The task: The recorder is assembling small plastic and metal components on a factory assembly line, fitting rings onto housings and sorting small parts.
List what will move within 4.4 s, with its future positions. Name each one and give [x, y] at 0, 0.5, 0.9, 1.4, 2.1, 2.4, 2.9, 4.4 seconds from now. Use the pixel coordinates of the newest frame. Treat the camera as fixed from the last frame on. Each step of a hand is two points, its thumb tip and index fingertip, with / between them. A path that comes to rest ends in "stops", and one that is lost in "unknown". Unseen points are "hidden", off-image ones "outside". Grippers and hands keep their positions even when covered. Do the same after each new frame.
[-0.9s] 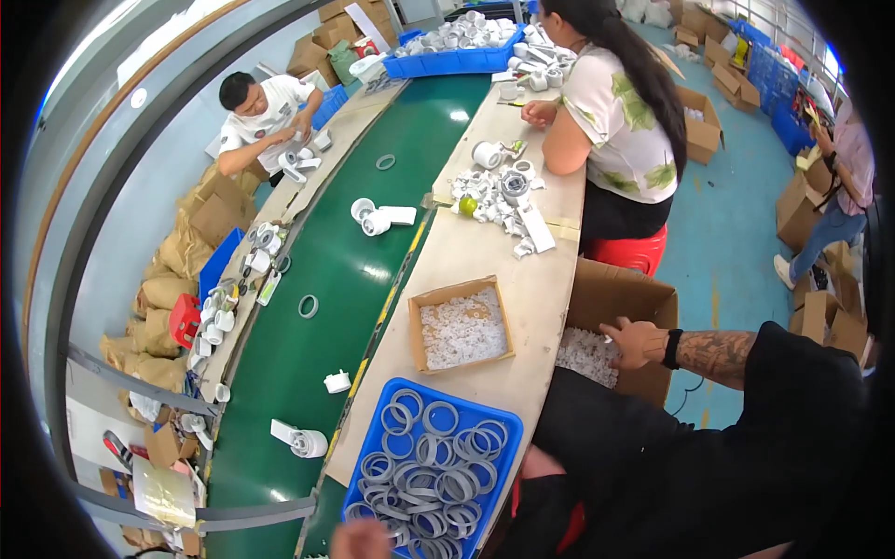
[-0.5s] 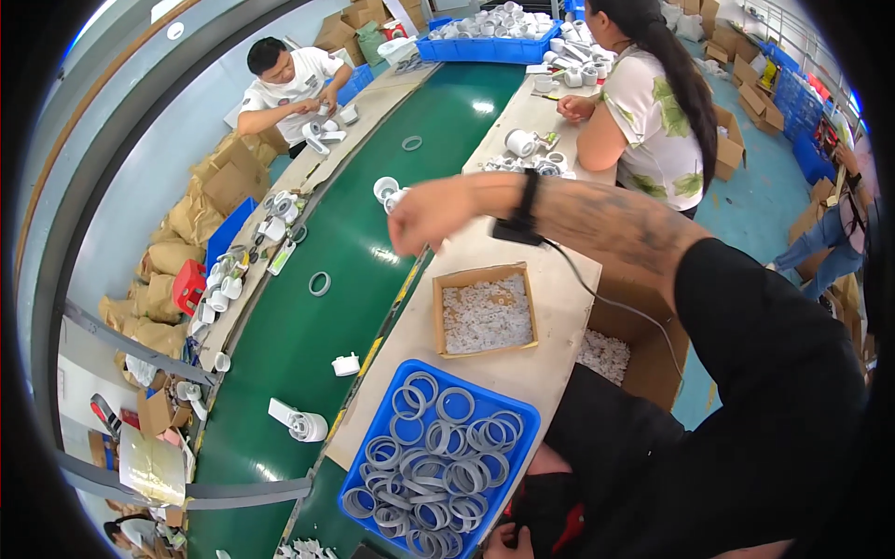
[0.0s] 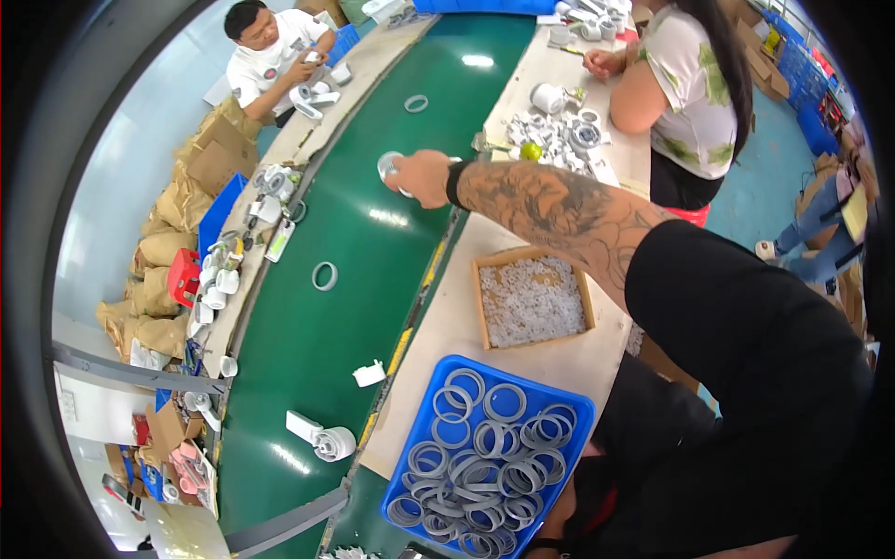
white plastic housing with flat arm: [394, 172] [357, 272] outside outside outside outside outside outside
left hand: [576, 468]/[557, 450] [567, 491]/[543, 479] outside outside [580, 554]/[526, 539] outside/[514, 548] outside/[513, 551] outside
right hand: [425, 196]/[402, 191] [380, 265]/[358, 222] outside outside outside/[543, 554] outside outside outside

